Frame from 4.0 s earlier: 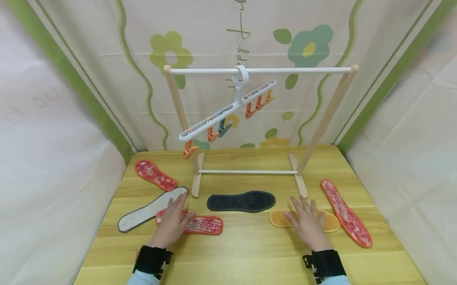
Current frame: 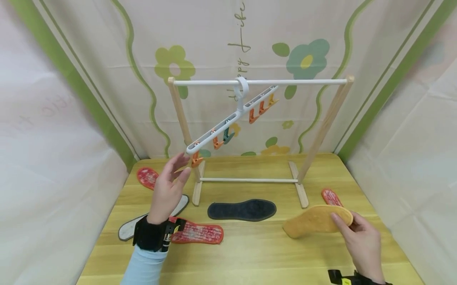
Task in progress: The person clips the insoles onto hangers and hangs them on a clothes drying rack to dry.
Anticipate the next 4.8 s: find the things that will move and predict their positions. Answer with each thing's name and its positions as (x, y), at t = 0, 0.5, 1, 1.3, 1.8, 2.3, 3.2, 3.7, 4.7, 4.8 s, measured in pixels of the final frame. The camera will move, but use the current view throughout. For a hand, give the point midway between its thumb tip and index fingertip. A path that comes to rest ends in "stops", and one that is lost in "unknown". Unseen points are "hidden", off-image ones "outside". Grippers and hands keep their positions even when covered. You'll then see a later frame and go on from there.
orange insole: (318, 219) (312, 218) (296, 215) (284, 213) (256, 211) (236, 199) (208, 191) (205, 189) stops
left hand: (186, 162) (194, 154) (197, 153) (197, 151) (198, 148) stops
right hand: (337, 215) (325, 206) (305, 201) (290, 199) (260, 195) (232, 186) (201, 177) (198, 175) (197, 171) (197, 171)

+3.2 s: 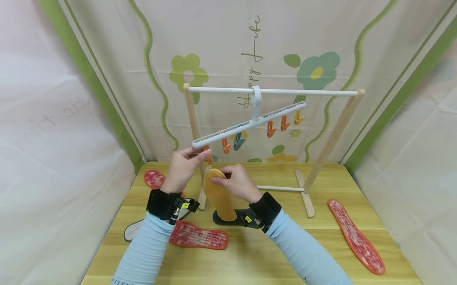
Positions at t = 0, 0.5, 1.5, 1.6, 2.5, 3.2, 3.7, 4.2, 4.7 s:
orange insole: (218, 195) (216, 193) (216, 192) (216, 192) (215, 191) (214, 184) (215, 180) (219, 173) (219, 173)
right hand: (211, 181) (208, 179) (208, 175) (208, 175) (207, 172) (210, 171) (214, 169) (238, 179) (265, 199)

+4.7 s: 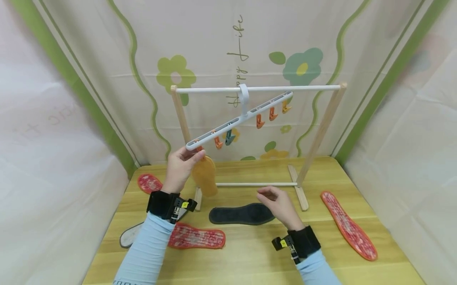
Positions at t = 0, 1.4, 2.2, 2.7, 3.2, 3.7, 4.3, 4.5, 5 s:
left hand: (201, 149) (201, 148) (188, 159) (179, 184) (170, 211) (163, 229) (156, 234) stops
right hand: (257, 195) (281, 203) (287, 210) (289, 214) (290, 219) (290, 221) (280, 224) (276, 225) (269, 228)

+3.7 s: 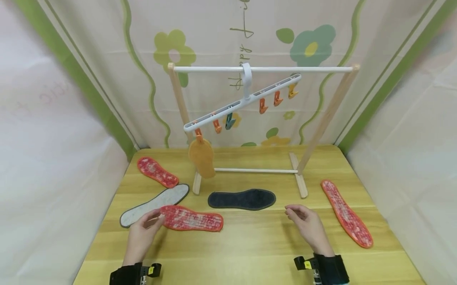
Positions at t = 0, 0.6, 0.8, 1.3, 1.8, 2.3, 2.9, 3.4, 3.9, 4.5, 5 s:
red patterned insole: (191, 219) (191, 219) (191, 219) (190, 220) (190, 220) (191, 219) (193, 212) (198, 207) (212, 205) (225, 195) (228, 188)
left hand: (160, 213) (154, 218) (154, 217) (157, 218) (160, 219) (160, 217) (170, 202) (181, 195) (197, 190) (213, 179) (219, 170)
right hand: (288, 210) (278, 212) (274, 213) (266, 216) (262, 215) (259, 209) (259, 200) (256, 184) (244, 153) (230, 134) (225, 129)

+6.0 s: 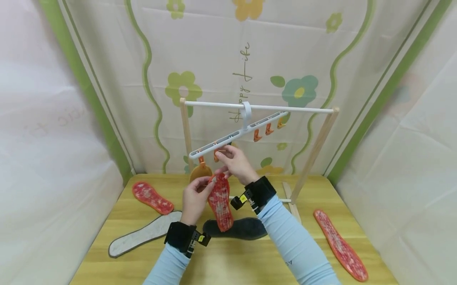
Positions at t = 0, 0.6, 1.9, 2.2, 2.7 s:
red patterned insole: (220, 202) (218, 198) (221, 194) (221, 193) (223, 190)
left hand: (212, 181) (210, 177) (212, 173) stops

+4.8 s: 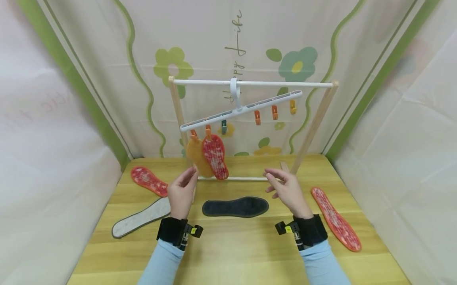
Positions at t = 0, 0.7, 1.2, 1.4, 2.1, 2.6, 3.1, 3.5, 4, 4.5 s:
left hand: (194, 171) (177, 194) (173, 210) (174, 214) (194, 219) (195, 221) (193, 223) stops
right hand: (267, 173) (285, 200) (298, 215) (305, 221) (289, 225) (267, 209) (251, 200) (251, 203) (254, 205) (262, 210)

